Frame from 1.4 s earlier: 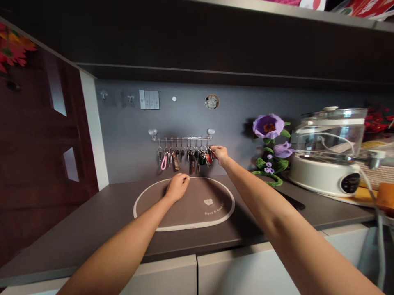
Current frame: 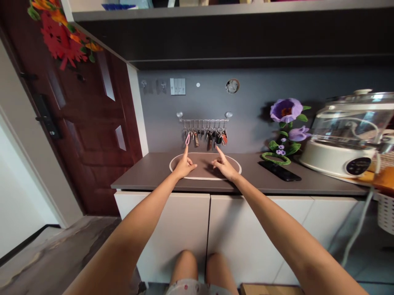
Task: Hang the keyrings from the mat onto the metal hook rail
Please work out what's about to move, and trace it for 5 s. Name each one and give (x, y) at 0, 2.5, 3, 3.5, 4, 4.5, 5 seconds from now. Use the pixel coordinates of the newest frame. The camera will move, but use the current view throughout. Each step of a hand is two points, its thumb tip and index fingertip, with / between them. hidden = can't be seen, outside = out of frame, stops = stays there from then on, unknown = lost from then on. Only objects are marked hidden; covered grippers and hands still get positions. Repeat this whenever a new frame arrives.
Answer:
keyring with pink loop strap: (188, 138) hidden (202, 127) (196, 150) (182, 162) stops
keyring with brown strap: (196, 139) hidden hidden (202, 147) (197, 149) stops
bunch of keys with black fobs and red tag: (217, 137) (210, 127) (209, 121) (208, 143) (210, 156) (203, 154) (203, 154)
right hand: (212, 162)/(217, 147) (221, 123)/(220, 122) (219, 118)/(218, 118) (212, 137)/(209, 139) (216, 152)/(216, 153) (204, 152)/(204, 152) (216, 145)/(216, 161)

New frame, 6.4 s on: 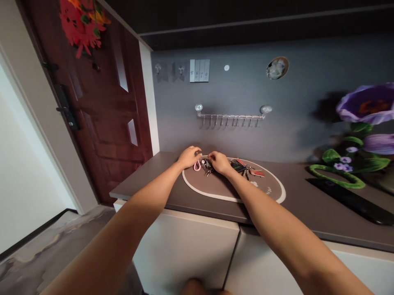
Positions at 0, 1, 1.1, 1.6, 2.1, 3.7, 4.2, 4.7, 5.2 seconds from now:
keyring with pink loop strap: (197, 166) (189, 167) (191, 166) (193, 162) (197, 160) (198, 134) (198, 137) stops
left hand: (201, 155)/(202, 152) (199, 157)/(201, 158) (200, 156)/(201, 157) (203, 151)/(202, 151) (201, 147)/(201, 147) (197, 147)/(198, 152) (198, 148)/(198, 152) (198, 152)/(200, 154) (201, 160)/(204, 156)
right hand: (211, 158)/(208, 158) (207, 159)/(206, 160) (207, 159)/(205, 160) (207, 156)/(205, 156) (207, 151)/(204, 151) (206, 125)/(205, 125) (206, 129)/(206, 129) (209, 134)/(209, 131) (212, 157)/(209, 155)

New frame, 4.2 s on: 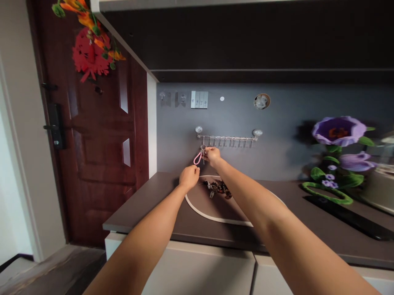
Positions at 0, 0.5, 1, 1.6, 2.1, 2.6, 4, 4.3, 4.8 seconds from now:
small black-headed key: hidden hidden hidden (206, 186) (206, 186) (206, 185) (207, 171) stops
left hand: (198, 168)/(199, 172) (199, 172)/(201, 174) (202, 181)/(204, 176) (203, 183)/(203, 185) (200, 184)/(202, 185) (199, 184)/(199, 186) (203, 171)/(204, 173) (202, 170)/(204, 171) (205, 172)/(205, 178)
right hand: (206, 150)/(205, 149) (208, 154)/(209, 151) (213, 177)/(210, 175) (211, 181)/(209, 182) (210, 182)/(208, 183) (209, 182)/(208, 183) (209, 174)/(208, 175) (211, 173)/(209, 174) (214, 169)/(212, 170)

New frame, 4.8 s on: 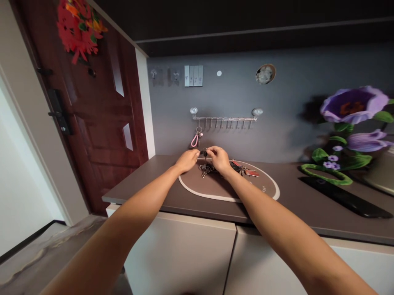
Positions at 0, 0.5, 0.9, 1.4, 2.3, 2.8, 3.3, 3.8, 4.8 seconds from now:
small black-headed key: (203, 154) (206, 152) (207, 148) (207, 132) stops
left hand: (199, 153)/(199, 159) (200, 157)/(201, 159) (199, 158)/(200, 161) (199, 158)/(200, 162) (199, 158)/(199, 162) (198, 158)/(200, 161) (202, 162)/(202, 164) (201, 166)/(201, 168) (202, 157)/(202, 158)
right hand: (208, 150)/(206, 152) (208, 149)/(207, 151) (210, 145)/(209, 147) (210, 127)/(208, 129) (208, 130)/(206, 131) (209, 135)/(207, 134) (211, 159)/(208, 156) (208, 164)/(204, 164) (206, 161)/(203, 161)

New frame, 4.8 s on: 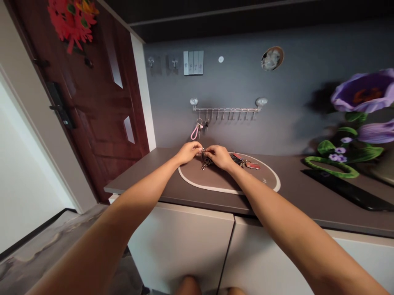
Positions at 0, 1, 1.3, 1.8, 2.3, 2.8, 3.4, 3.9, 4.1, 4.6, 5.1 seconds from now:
small keyring with metal keys: (203, 155) (206, 151) (208, 147) (211, 125) (210, 123) (209, 126) stops
left hand: (203, 149)/(202, 151) (203, 147)/(204, 149) (202, 148)/(202, 150) (201, 151)/(203, 153) (201, 151)/(204, 153) (201, 152)/(203, 154) (201, 155)/(202, 157) (207, 153)/(207, 156) (208, 156)/(206, 159) (208, 159)/(205, 162) (210, 157)/(207, 158)
right hand: (206, 153)/(204, 153) (209, 148)/(208, 150) (212, 144)/(212, 146) (216, 121)/(215, 122) (215, 119)/(214, 118) (214, 123)/(212, 122) (217, 131)/(216, 129) (219, 151)/(216, 148) (217, 156)/(213, 154) stops

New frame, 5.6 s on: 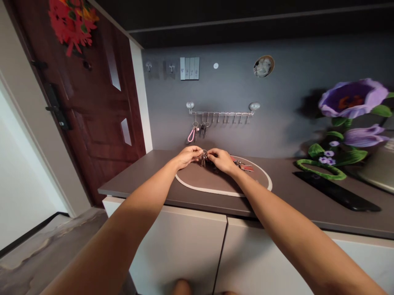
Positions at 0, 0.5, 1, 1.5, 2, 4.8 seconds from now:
keyring with brown strap: (204, 158) (208, 160) (209, 158) (213, 154) (216, 133) (215, 135)
left hand: (204, 151)/(202, 152) (202, 145)/(200, 148) (204, 146)/(203, 147) (203, 145)/(202, 146) (204, 150)/(205, 153) (198, 160)/(207, 158)
right hand: (209, 156)/(206, 155) (207, 151)/(206, 151) (208, 148)/(208, 149) (213, 142)/(213, 144) (218, 124)/(219, 124) (212, 157)/(208, 156)

